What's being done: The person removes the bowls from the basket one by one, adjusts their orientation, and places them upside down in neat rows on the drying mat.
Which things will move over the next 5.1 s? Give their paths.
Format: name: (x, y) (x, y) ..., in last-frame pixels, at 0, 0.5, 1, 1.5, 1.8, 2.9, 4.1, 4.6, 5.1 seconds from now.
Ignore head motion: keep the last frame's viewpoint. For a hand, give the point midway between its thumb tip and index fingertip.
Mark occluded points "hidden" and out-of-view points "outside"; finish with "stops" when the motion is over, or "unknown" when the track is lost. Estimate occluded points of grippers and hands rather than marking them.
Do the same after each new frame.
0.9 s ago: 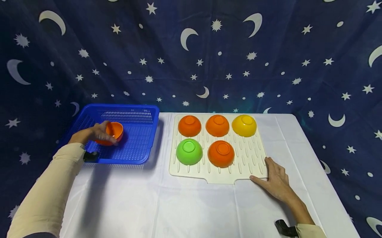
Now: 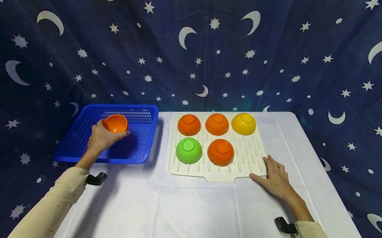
orange plastic bowl: (115, 126) (123, 130) (127, 129) (132, 131) (133, 131) (143, 137) (180, 145) (195, 153) (210, 160)
left hand: (115, 126) (124, 129) (126, 129) (131, 131) (133, 131) (144, 136) (181, 144) (196, 153) (210, 160)
right hand: (260, 167) (260, 167) (260, 168) (260, 168) (260, 168) (260, 166) (258, 165) (233, 171) (222, 173)

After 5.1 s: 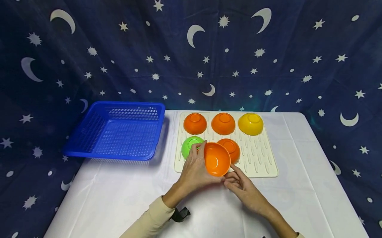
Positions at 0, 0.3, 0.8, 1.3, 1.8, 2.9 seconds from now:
orange plastic bowl: (216, 159) (224, 159) (240, 158) (259, 152) (265, 154) hidden
left hand: (216, 160) (223, 159) (235, 156) (251, 163) (258, 166) unknown
right hand: (227, 173) (234, 170) (255, 164) (277, 158) (281, 160) unknown

